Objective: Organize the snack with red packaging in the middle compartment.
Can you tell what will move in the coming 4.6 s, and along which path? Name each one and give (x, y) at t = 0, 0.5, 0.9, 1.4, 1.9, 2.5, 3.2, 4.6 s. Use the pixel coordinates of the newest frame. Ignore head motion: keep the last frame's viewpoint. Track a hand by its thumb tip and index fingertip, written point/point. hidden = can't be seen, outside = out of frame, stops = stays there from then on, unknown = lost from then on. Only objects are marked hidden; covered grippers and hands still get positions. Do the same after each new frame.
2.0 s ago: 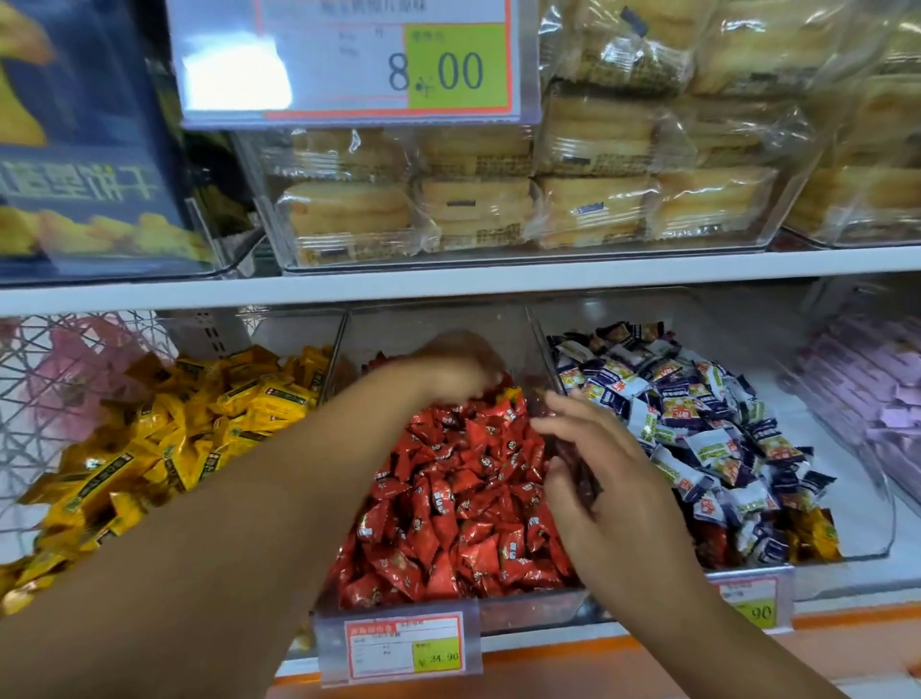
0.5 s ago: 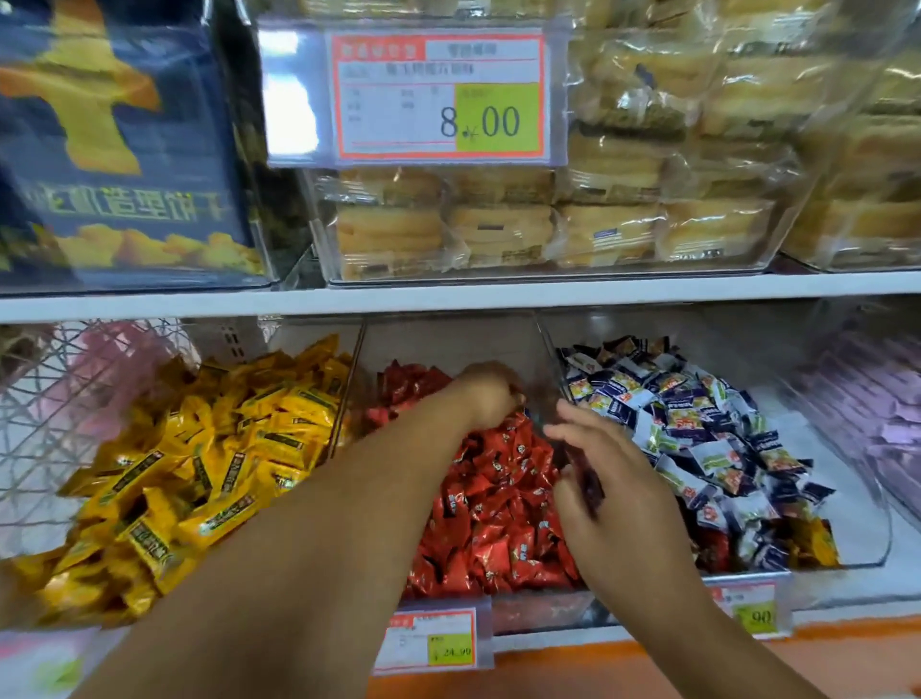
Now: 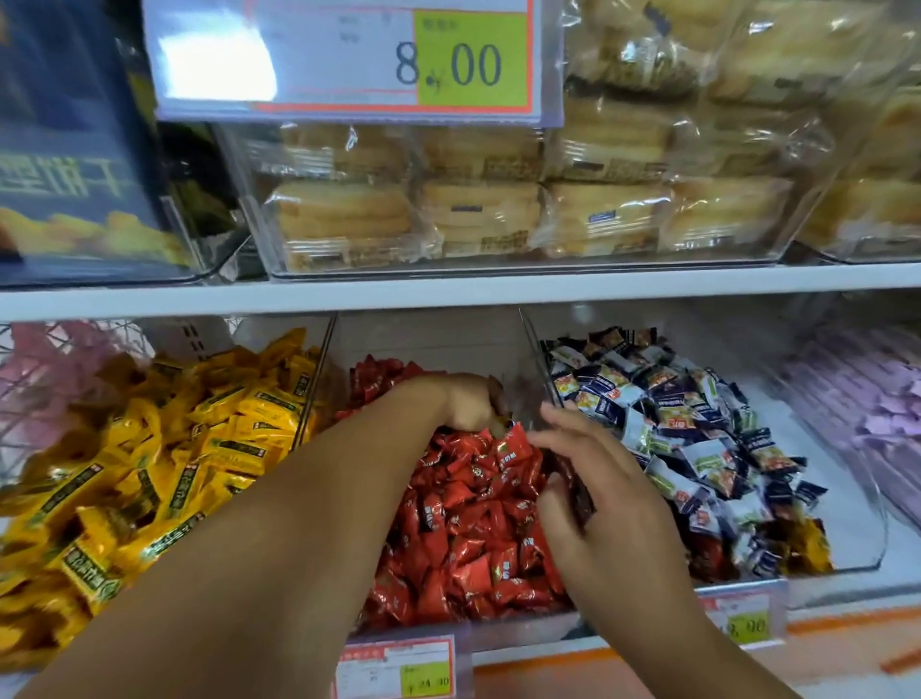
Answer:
pile of red-wrapped candies: (468, 519) (440, 538) (440, 538) (440, 538) (440, 538) (430, 535) (429, 523) (454, 498)
yellow-wrapped candy: (502, 408) (502, 408) (502, 408) (504, 400) (410, 378) hidden hidden hidden
navy and white candy: hidden (507, 381) (496, 352) hidden hidden hidden hidden hidden
left hand: (503, 435)/(503, 418) (504, 393)/(499, 371) (498, 363)/(491, 362) (500, 406)/(508, 393) (405, 349)/(402, 345) (462, 454)/(423, 388) (500, 457)/(509, 402) (280, 498)/(297, 390)
right hand: (558, 480)/(526, 431) (553, 482)/(526, 436) (551, 480)/(523, 436) (555, 480)/(524, 438) (550, 479)/(521, 442) (546, 481)/(522, 444) (546, 484)/(524, 447) (441, 435)/(443, 420)

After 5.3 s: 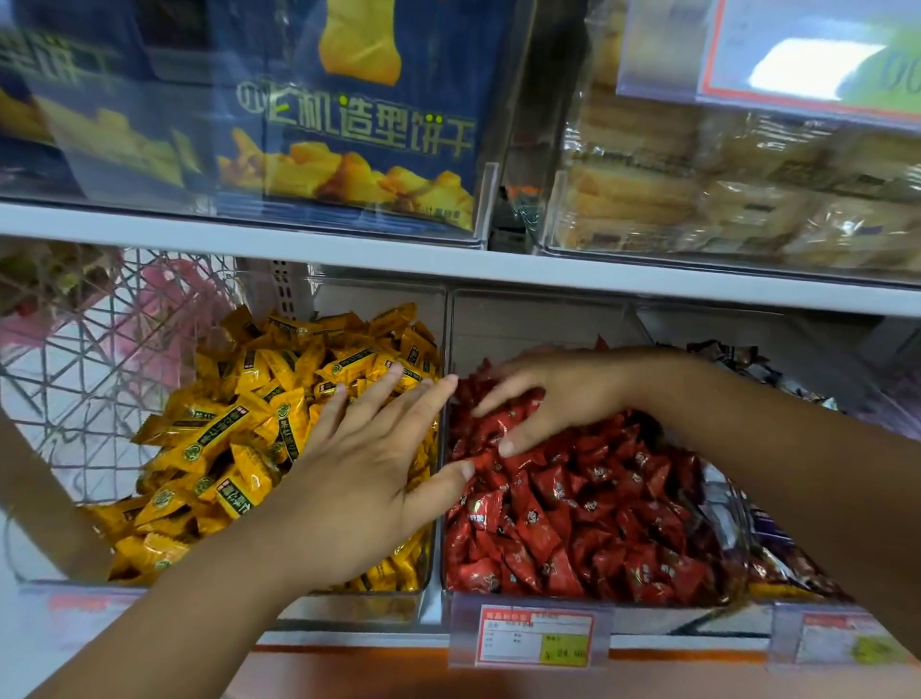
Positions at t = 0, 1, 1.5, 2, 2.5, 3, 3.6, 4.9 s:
pile of red-wrapped candies: (568, 497) (552, 504) (567, 487) (567, 487) (533, 471) (555, 483) stops
left hand: (468, 461)/(464, 362) (467, 471)/(463, 370) (484, 540)/(459, 385) (502, 537)/(463, 374) (481, 551)/(461, 382) (475, 546)/(457, 379) (479, 553)/(456, 379) (487, 566)/(463, 382)
right hand: (494, 450)/(465, 413) (461, 455)/(454, 430) (557, 388)/(564, 374) (757, 397)/(775, 375) (510, 452)/(541, 384) (538, 433)/(534, 357) (517, 383)/(489, 337) (571, 452)/(516, 417)

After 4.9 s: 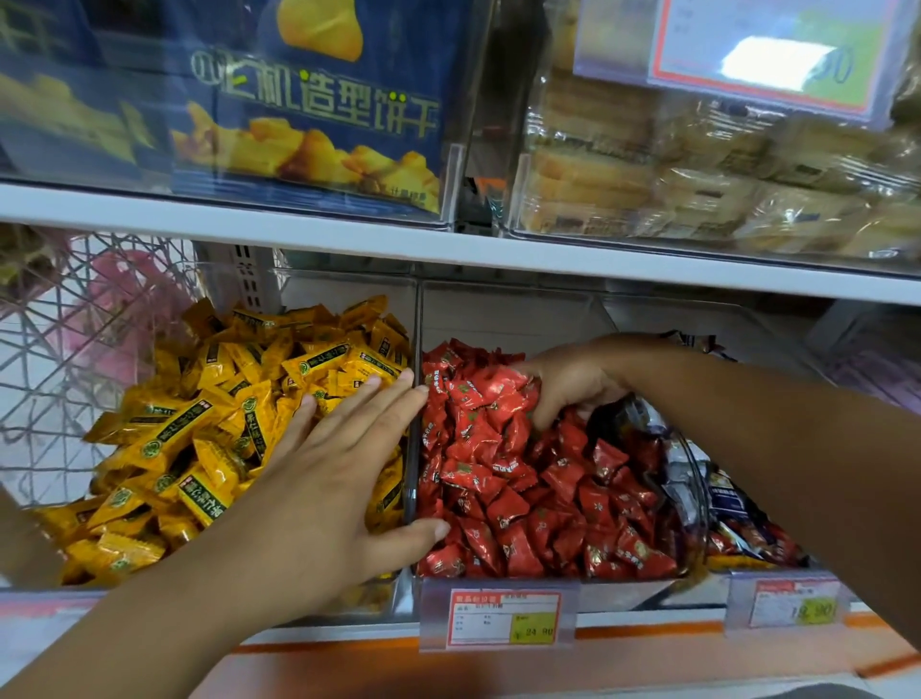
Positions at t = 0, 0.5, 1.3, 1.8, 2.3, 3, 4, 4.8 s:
pile of red-wrapped candies: (525, 468) (535, 480) (508, 470) (508, 470) (508, 470) (508, 470) (516, 483) (513, 489)
navy and white candy: hidden (497, 443) (499, 458) (551, 438) (586, 471) (578, 483) hidden hidden
left hand: (458, 547)/(434, 369) (451, 548)/(435, 376) (449, 537)/(428, 374) (453, 533)/(431, 369) (469, 526)/(441, 367) (465, 527)/(439, 371) (557, 426)/(567, 421) (528, 426)/(525, 418)
right hand: (542, 439)/(489, 407) (502, 421)/(473, 378) (485, 473)/(460, 435) (541, 452)/(525, 434) (581, 483)/(566, 460) (573, 490)/(533, 467) (660, 444)/(640, 388) (661, 447)/(638, 401)

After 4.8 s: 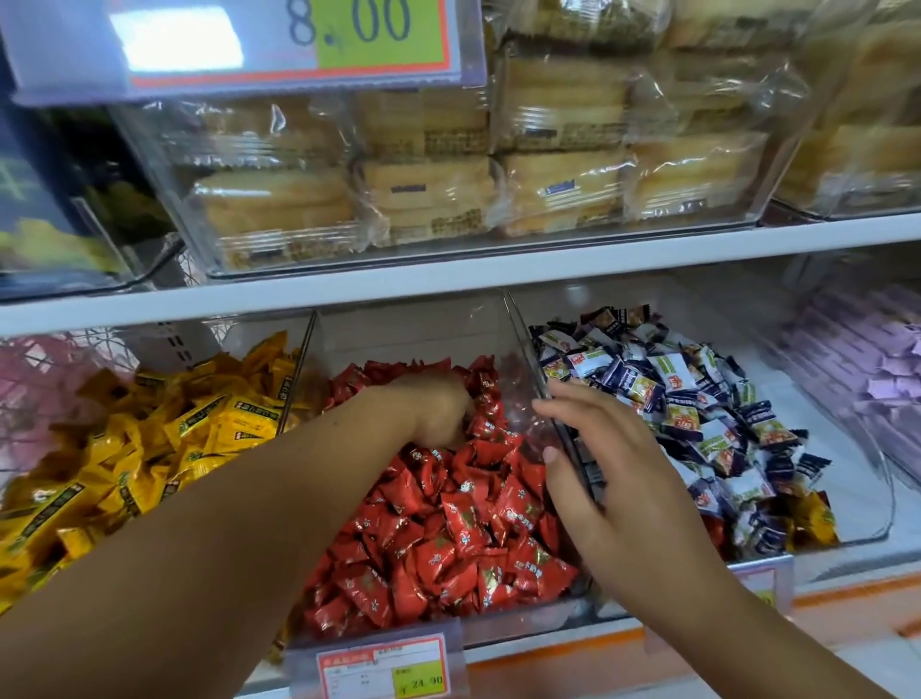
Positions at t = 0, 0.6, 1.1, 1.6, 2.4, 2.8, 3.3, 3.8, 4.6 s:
pile of red-wrapped candies: (439, 512) (426, 503) (426, 503) (426, 503) (437, 476) (426, 458) (416, 496) (417, 467) (413, 482)
yellow-wrapped candy: hidden (480, 404) (414, 418) (187, 415) (153, 438) stops
left hand: (460, 438)/(462, 428) (480, 375)/(473, 374) (398, 383)/(408, 329) (150, 377)/(152, 365) (268, 540)/(284, 421) (278, 551)/(290, 433) stops
right hand: (545, 454)/(523, 405) (545, 456)/(520, 407) (543, 450)/(524, 408) (544, 450)/(523, 410) (399, 480)/(403, 411) (327, 626)/(316, 519) (395, 467)/(375, 413) (397, 593)/(378, 452) (405, 405)/(424, 360)

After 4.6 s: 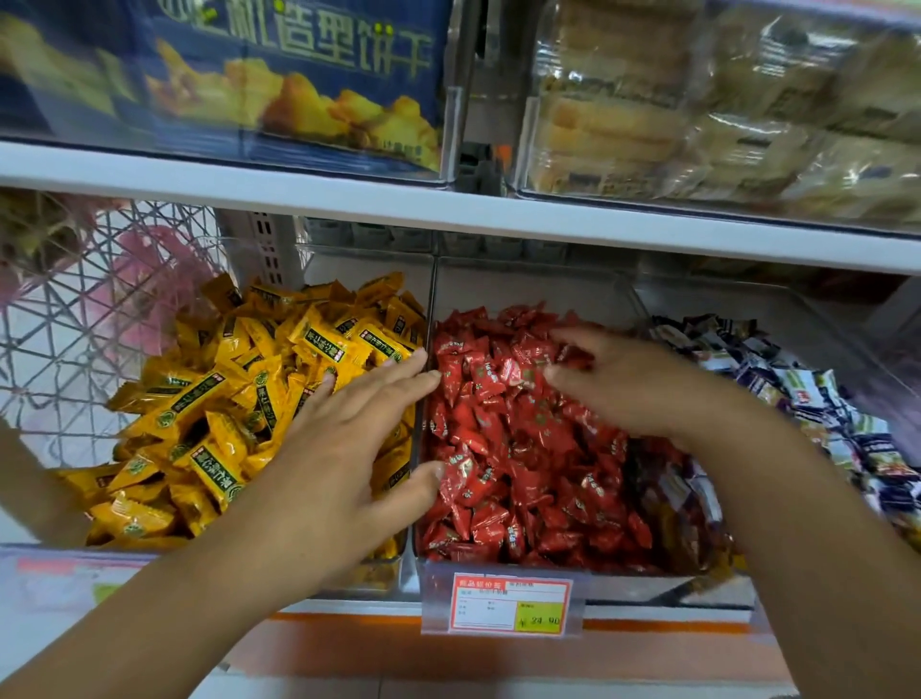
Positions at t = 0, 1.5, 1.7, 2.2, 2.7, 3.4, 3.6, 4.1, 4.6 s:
pile of red-wrapped candies: (525, 440) (524, 446) (518, 422) (518, 448) (518, 427) (520, 449) stops
right hand: (536, 365)/(546, 328) (528, 402)/(517, 355) (468, 561)/(444, 439) (527, 439)/(530, 361) (515, 559)/(499, 429) (558, 363)/(539, 371) (516, 383)/(514, 357) (530, 366)/(501, 345) (495, 398)/(497, 381)

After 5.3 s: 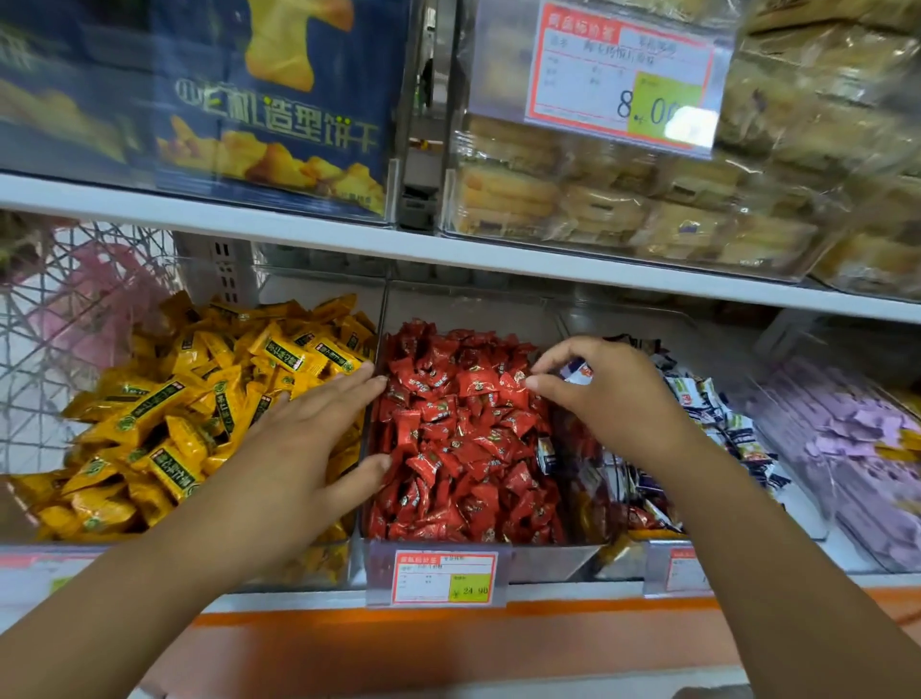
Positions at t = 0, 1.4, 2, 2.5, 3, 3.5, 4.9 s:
pile of red-wrapped candies: (468, 440) (468, 440) (457, 431) (456, 445) (459, 431) (463, 418) (462, 417)
right hand: (522, 380)/(532, 381) (619, 357)/(626, 336) (469, 524)/(460, 429) (452, 397)/(482, 331) (420, 487)/(410, 465) (408, 524)/(373, 503) (433, 496)/(416, 471)

